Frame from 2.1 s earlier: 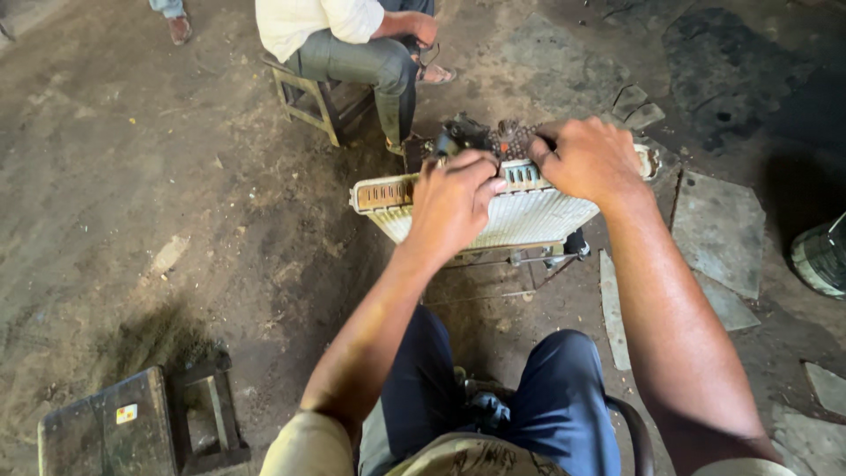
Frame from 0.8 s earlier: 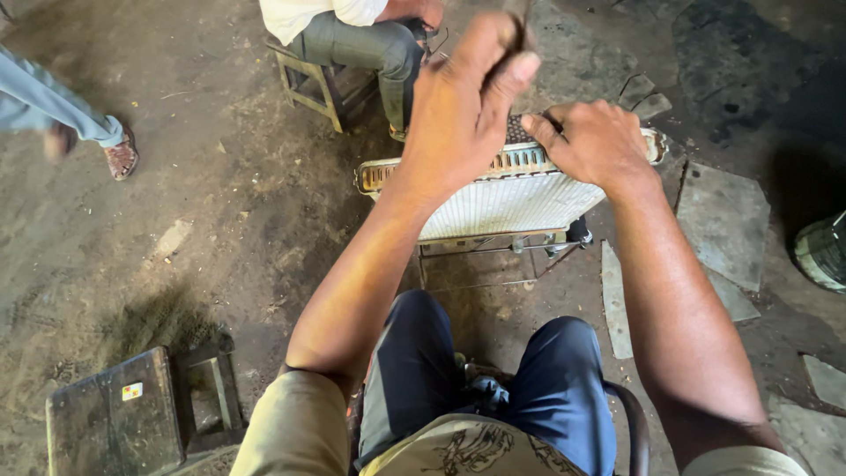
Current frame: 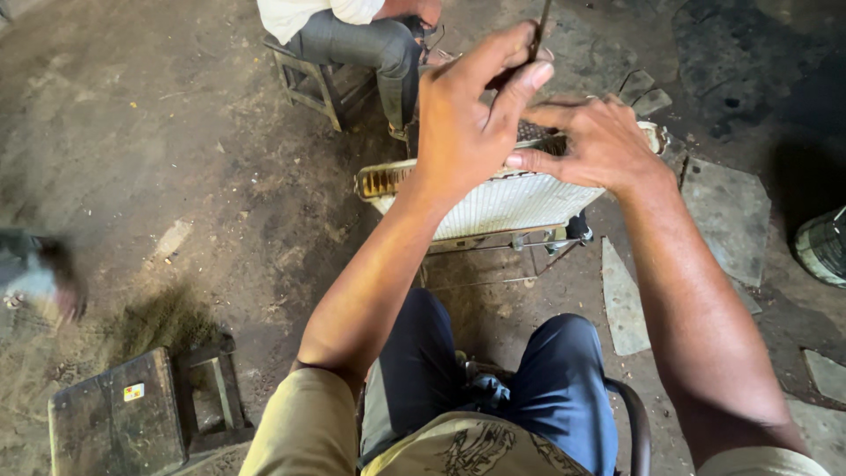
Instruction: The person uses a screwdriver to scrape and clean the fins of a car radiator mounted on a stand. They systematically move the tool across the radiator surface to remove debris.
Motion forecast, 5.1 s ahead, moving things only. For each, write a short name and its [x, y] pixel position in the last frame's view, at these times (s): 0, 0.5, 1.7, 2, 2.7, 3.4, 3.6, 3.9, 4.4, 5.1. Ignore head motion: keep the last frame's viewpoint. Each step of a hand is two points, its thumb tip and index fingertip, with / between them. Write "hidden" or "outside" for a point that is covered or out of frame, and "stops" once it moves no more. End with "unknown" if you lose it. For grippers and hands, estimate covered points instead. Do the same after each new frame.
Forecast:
long thin screwdriver-like rod with orange band: [541, 33] [506, 76] [502, 75] [500, 75] [507, 75] [508, 73] [507, 79] [518, 74] [512, 45] [513, 81]
left hand: [546, 68]/[534, 24] [514, 143]/[511, 132] unknown
right hand: [509, 168]/[519, 120] [507, 161]/[528, 127] [519, 125]/[534, 124] [519, 125]/[536, 127] [517, 126]/[535, 125] [517, 127]/[534, 126] [515, 128]/[532, 126] [515, 130]/[532, 125] [515, 130]/[527, 123] [514, 134]/[537, 135]

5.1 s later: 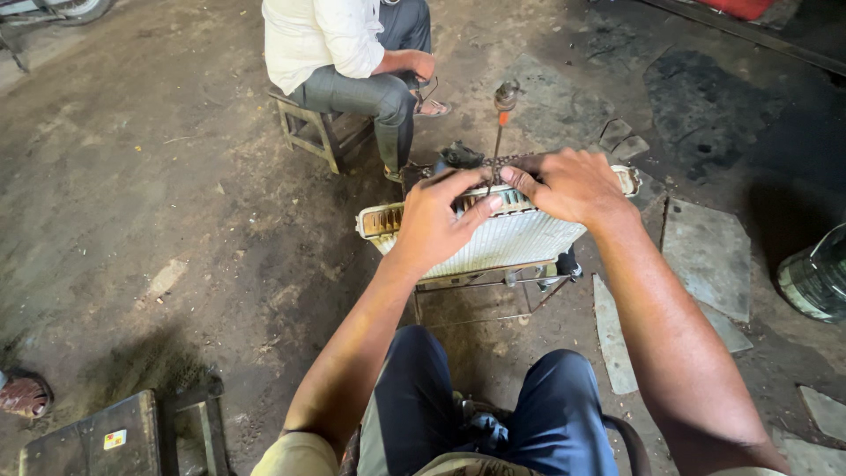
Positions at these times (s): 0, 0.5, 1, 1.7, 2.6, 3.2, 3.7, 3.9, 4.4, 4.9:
long thin screwdriver-like rod with orange band: [500, 132] [491, 169] [488, 186] [486, 196] [489, 181] [488, 174] [486, 98] [493, 123] [486, 193] [486, 107]
left hand: [495, 203]/[484, 177] [495, 208]/[485, 200] [494, 208]/[486, 202] [494, 212]/[480, 207] [493, 201]/[480, 196] [496, 191]/[485, 186] [503, 61]/[477, 56] [501, 132]/[483, 126] [488, 208]/[477, 206] [485, 20]/[472, 35]

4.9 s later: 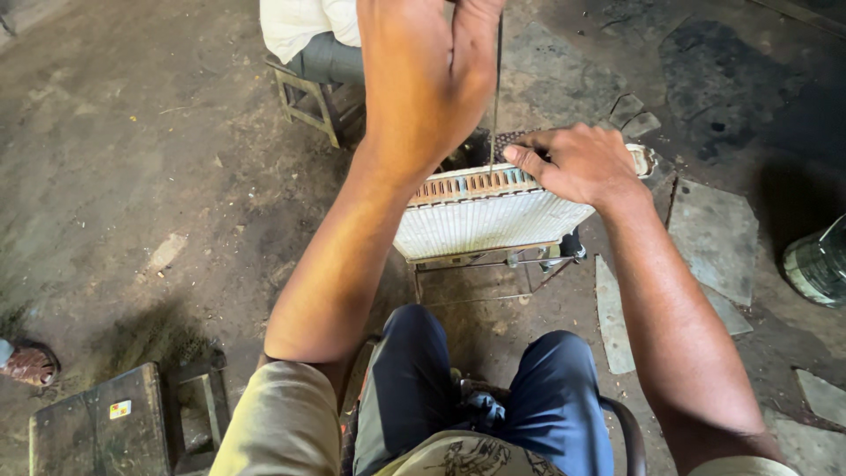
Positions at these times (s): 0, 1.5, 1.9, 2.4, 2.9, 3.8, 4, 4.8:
long thin screwdriver-like rod with orange band: [497, 73] [503, 77] [504, 120] [493, 151] [500, 95] [491, 164] [489, 116] [493, 145]
left hand: outside [520, 10]/[506, 11] [503, 131]/[489, 124] [497, 162]/[484, 154] outside [494, 175]/[484, 168] [499, 133]/[483, 126] [498, 160]/[485, 153]

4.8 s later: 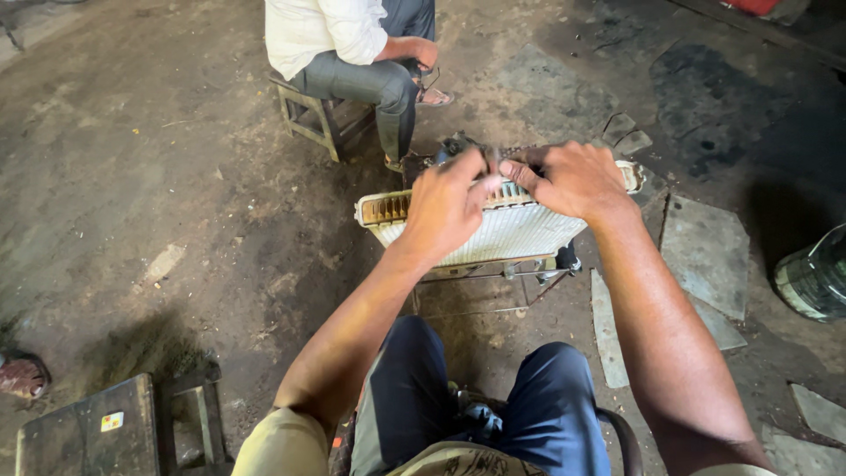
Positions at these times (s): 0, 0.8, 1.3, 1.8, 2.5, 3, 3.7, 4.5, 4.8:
long thin screwdriver-like rod with orange band: [493, 161] [491, 171] [489, 107] [467, 104] [473, 102] [492, 105] [501, 116] [481, 170] [481, 171]
left hand: [497, 176]/[485, 169] [493, 192]/[487, 172] [484, 29]/[477, 50] [439, 11]/[455, 35] outside/[476, 30] [489, 171]/[485, 158] [488, 186]/[479, 174] [487, 201]/[478, 192] [488, 191]/[479, 181]

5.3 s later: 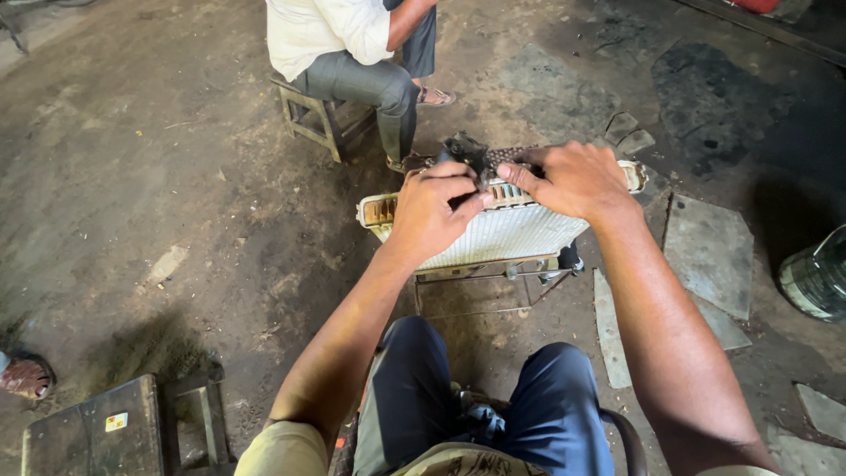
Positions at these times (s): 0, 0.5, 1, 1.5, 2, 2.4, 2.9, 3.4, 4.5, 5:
long thin screwdriver-like rod with orange band: [480, 182] [482, 188] [481, 126] [484, 159] [483, 162] [488, 122] [482, 166] [479, 93] [477, 95] [478, 103]
left hand: [490, 199]/[475, 189] [490, 203]/[478, 184] [486, 128]/[465, 119] [487, 175]/[474, 162] [492, 168]/[477, 160] [496, 122]/[483, 106] [483, 203]/[471, 188] [485, 88]/[461, 76] [448, 29]/[443, 42] [489, 199]/[484, 166]

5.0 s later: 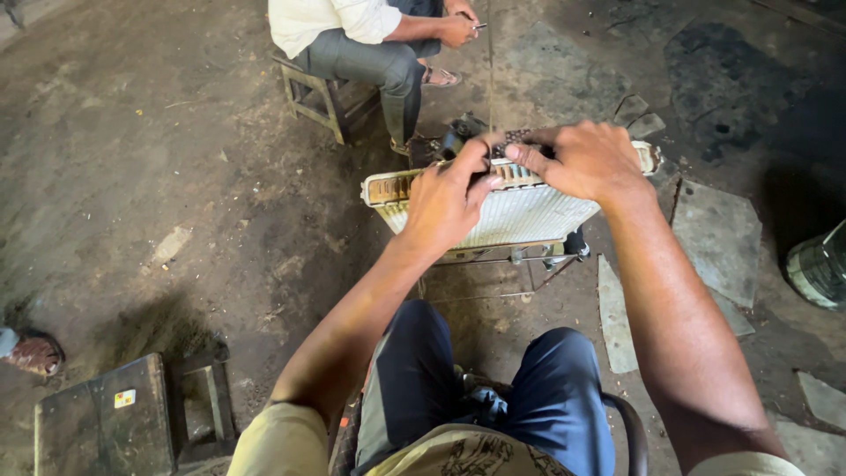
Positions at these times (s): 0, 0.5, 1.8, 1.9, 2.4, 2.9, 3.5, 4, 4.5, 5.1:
long thin screwdriver-like rod with orange band: [490, 79] [490, 75] [466, 85] [473, 82] [474, 85] [484, 116] [503, 86] [492, 114] [482, 140] [492, 68]
left hand: [499, 181]/[495, 147] [502, 77]/[488, 71] outside/[469, 20] outside/[474, 20] [485, 14]/[475, 22] [495, 162]/[485, 152] [501, 163]/[492, 149] [489, 158]/[481, 147] [491, 160]/[484, 149] [497, 80]/[473, 98]

